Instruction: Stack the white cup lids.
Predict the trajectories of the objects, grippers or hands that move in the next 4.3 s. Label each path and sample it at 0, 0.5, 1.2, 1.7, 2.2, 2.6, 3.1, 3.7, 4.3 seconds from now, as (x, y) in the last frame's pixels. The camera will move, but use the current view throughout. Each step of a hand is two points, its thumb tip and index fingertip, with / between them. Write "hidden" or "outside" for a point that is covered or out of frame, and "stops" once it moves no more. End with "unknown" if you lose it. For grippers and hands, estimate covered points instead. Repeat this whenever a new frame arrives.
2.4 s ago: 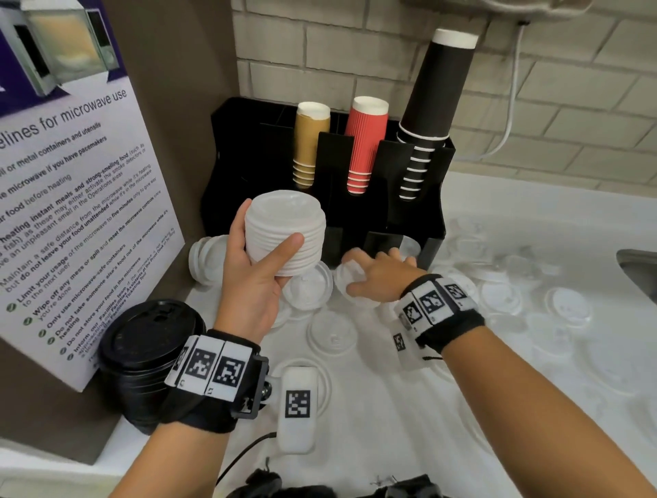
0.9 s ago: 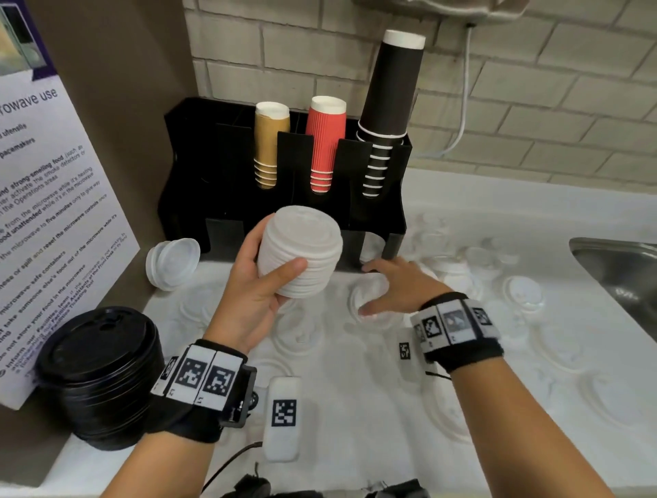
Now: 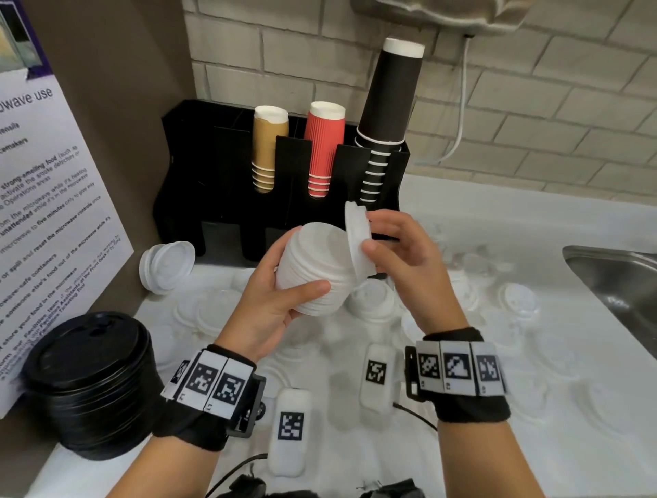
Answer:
stack of white cup lids: (316, 267) (314, 271) (283, 252) (284, 248) (285, 243) (298, 247) (316, 268) (308, 290) (304, 274)
white cup lid: (357, 241) (335, 257) hidden hidden hidden hidden hidden hidden hidden
white cup lid: (372, 300) (372, 300) (372, 300) (372, 300) (360, 297) (353, 256) (268, 281) (188, 335) hidden
left hand: (324, 286)/(311, 230) (328, 299)/(316, 236) (290, 277)/(274, 217) (293, 275)/(273, 213) (286, 262)/(271, 207) (300, 257)/(287, 208) (323, 286)/(314, 228) (314, 307)/(311, 246) (300, 291)/(295, 236)
right hand: (363, 243)/(364, 218) (331, 275)/(327, 249) (361, 320)/(347, 286) (358, 286)/(361, 259) (360, 308)/(352, 272) (373, 247)/(380, 228) (342, 249)/(349, 218) (316, 283)/(314, 256) (380, 346)/(403, 330)

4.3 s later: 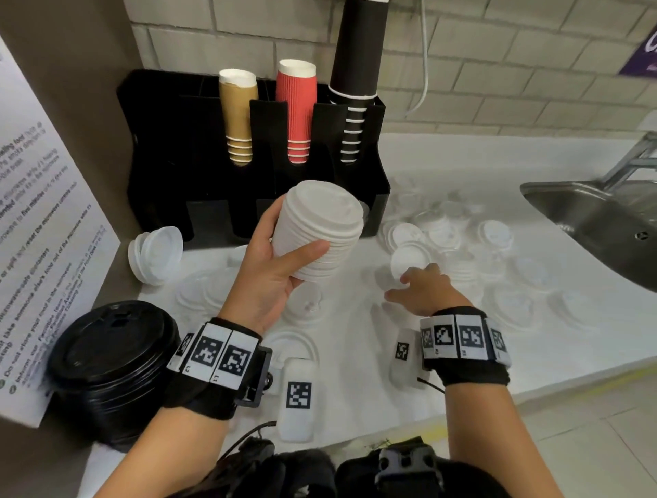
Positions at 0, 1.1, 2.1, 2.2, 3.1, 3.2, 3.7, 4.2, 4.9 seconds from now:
stack of white cup lids: (317, 230) (330, 233) (318, 218) (318, 217) (297, 206) (298, 208) (319, 223) (321, 227) (343, 216)
small white cup lid: (410, 263) (381, 261) (371, 244) (371, 257) stops
left hand: (319, 246)/(300, 195) (334, 246)/(313, 197) (323, 233)/(301, 184) (326, 234)/(300, 185) (302, 215)/(274, 174) (308, 220)/(276, 176) (324, 241)/(302, 193) (330, 241)/(308, 193) (348, 227)/(322, 184)
right hand: (387, 293)/(403, 277) (377, 290)/(380, 257) (376, 243)/(371, 211) (381, 238)/(377, 207) (321, 313)/(311, 260) (340, 277)/(342, 233) (339, 206)/(334, 161) (331, 220)/(320, 175) (470, 373)/(429, 314)

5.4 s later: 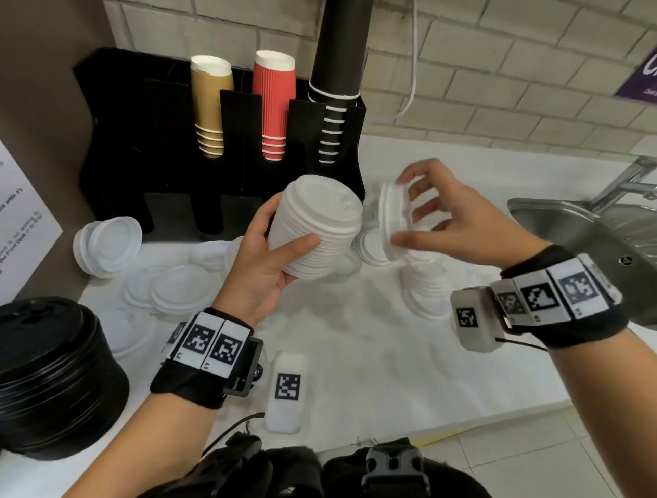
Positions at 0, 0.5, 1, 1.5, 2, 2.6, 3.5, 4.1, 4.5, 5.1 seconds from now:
stack of white cup lids: (315, 226) (349, 233) (355, 232) (334, 225) (326, 227) (311, 219) (334, 242) (345, 252) (334, 231) (339, 221)
white cup lid: (394, 221) (382, 200) hidden hidden hidden hidden hidden hidden hidden hidden
white cup lid: (426, 277) (426, 277) (426, 277) (426, 276) (421, 280) (374, 278) (391, 213) (370, 228) hidden hidden
short pile of white lids: (426, 291) (426, 291) (426, 291) (429, 290) (427, 292) (367, 286) (377, 281) stops
left hand: (312, 238)/(295, 192) (349, 251)/(337, 201) (356, 250)/(338, 201) (330, 239)/(315, 193) (330, 245)/(309, 193) (304, 234)/(289, 186) (334, 253)/(318, 209) (347, 266)/(333, 216) (333, 241)/(312, 201) (327, 235)/(317, 188)
right hand: (390, 239)/(398, 184) (371, 226)/(356, 176) (403, 185)/(393, 164) (412, 289)/(430, 269) (409, 297)/(423, 266) (374, 304)/(371, 247) (382, 235)/(393, 180) (367, 246)/(355, 195) (470, 217)/(459, 201) (461, 339)/(462, 300)

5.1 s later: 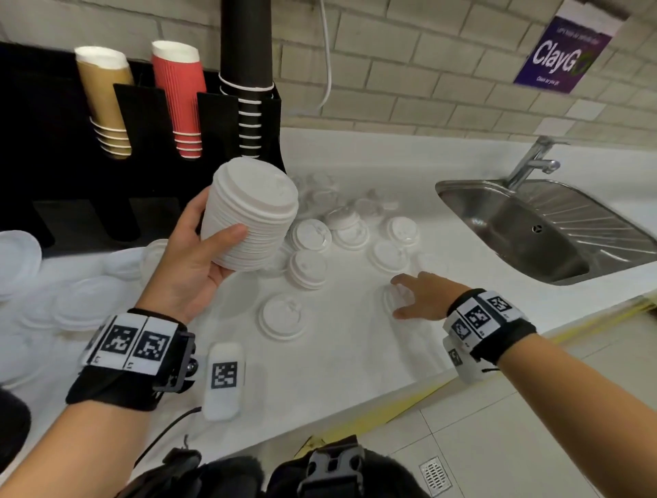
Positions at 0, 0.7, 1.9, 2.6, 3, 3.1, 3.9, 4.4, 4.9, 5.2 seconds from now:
stack of white cup lids: (249, 214) (294, 232) (282, 182) (294, 188) (307, 201) (309, 202) (307, 213) (296, 206) (280, 192) (263, 178)
white cup lid: (400, 299) (329, 198) hidden hidden hidden hidden hidden hidden hidden hidden
white cup lid: hidden hidden (465, 297) (429, 291) (364, 295) stops
white cup lid: (433, 264) (433, 264) (433, 264) (430, 263) (428, 263) (427, 263) (348, 187) (317, 176) hidden hidden
left hand: (236, 228)/(223, 182) (295, 238)/(279, 199) (280, 191)/(260, 160) (283, 200)/(272, 161) (300, 210)/(285, 173) (300, 212)/(288, 175) (311, 219)/(288, 184) (293, 217)/(281, 177) (274, 203)/(258, 168) (253, 191)/(239, 157)
right hand: (392, 315)/(392, 280) (330, 225)/(332, 164) (436, 250)/(420, 253) (428, 307)/(421, 272) (417, 277)/(418, 249) (417, 274)/(419, 251) (342, 203)/(338, 155) (322, 190)/(289, 152) (312, 140)/(302, 117) (370, 228)/(374, 224)

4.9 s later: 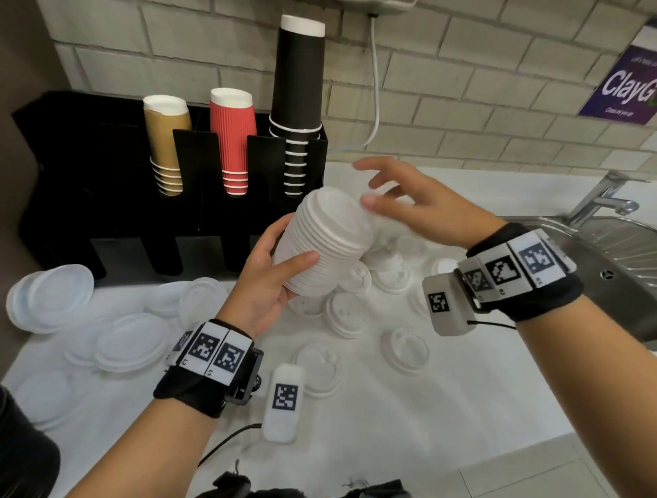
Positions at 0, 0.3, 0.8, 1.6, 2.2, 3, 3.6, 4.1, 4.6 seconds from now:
stack of white cup lids: (323, 241) (307, 225) (306, 236) (326, 246) (327, 238) (302, 230) (313, 229) (319, 229) (316, 236)
white cup lid: (432, 301) (432, 301) (428, 299) (348, 216) hidden hidden hidden hidden hidden
small white cup lid: (448, 272) (448, 272) (448, 272) hidden hidden (449, 258) hidden hidden hidden
white cup lid: hidden hidden hidden hidden hidden hidden (437, 275) (417, 239) (344, 200)
left hand: (317, 255)/(302, 214) (296, 240)/(283, 203) (293, 251)/(281, 213) (318, 263)/(304, 220) (319, 254)/(302, 216) (297, 253)/(276, 211) (308, 251)/(288, 209) (310, 250)/(293, 208) (311, 256)/(294, 213)
right hand: (363, 193)/(352, 165) (415, 273)/(419, 268) (427, 321)/(420, 284) (354, 229)/(335, 186) (386, 180)/(381, 154) (440, 277)/(448, 246) (427, 286)/(428, 258) (412, 240)/(412, 215) (347, 218)/(330, 162)

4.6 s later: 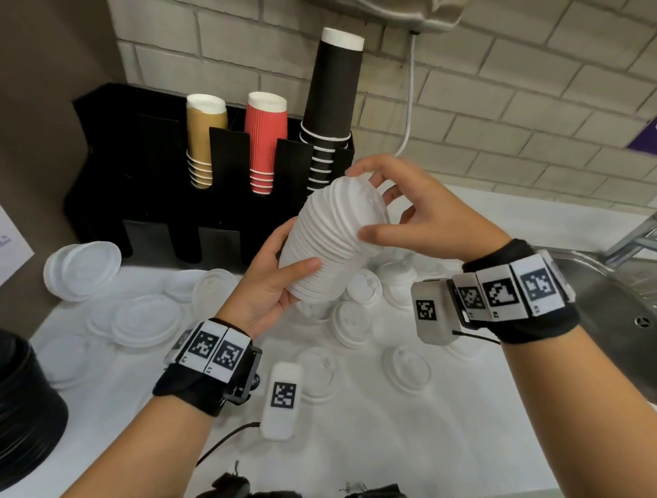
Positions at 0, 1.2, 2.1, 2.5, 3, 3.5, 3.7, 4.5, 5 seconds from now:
stack of white cup lids: (327, 242) (288, 232) (307, 243) (310, 238) (302, 234) (308, 240) (320, 246) (294, 225) (281, 217)
white cup lid: (401, 292) hidden hidden (404, 285) (409, 264) (351, 203) (347, 210) hidden hidden
left hand: (318, 262)/(311, 218) (272, 250)/(269, 213) (294, 262)/(288, 223) (295, 256)/(288, 220) (291, 248)/(281, 215) (304, 258)/(294, 221) (308, 270)/(300, 224) (285, 249)/(272, 212) (262, 239)/(257, 205)
right hand: (360, 229)/(349, 173) (381, 285)/(385, 256) (400, 300)/(397, 262) (401, 301)/(403, 263) (403, 271)/(405, 245) (347, 225)/(362, 187) (351, 230)/(344, 194) (416, 190)/(415, 178) (350, 298)/(348, 263)

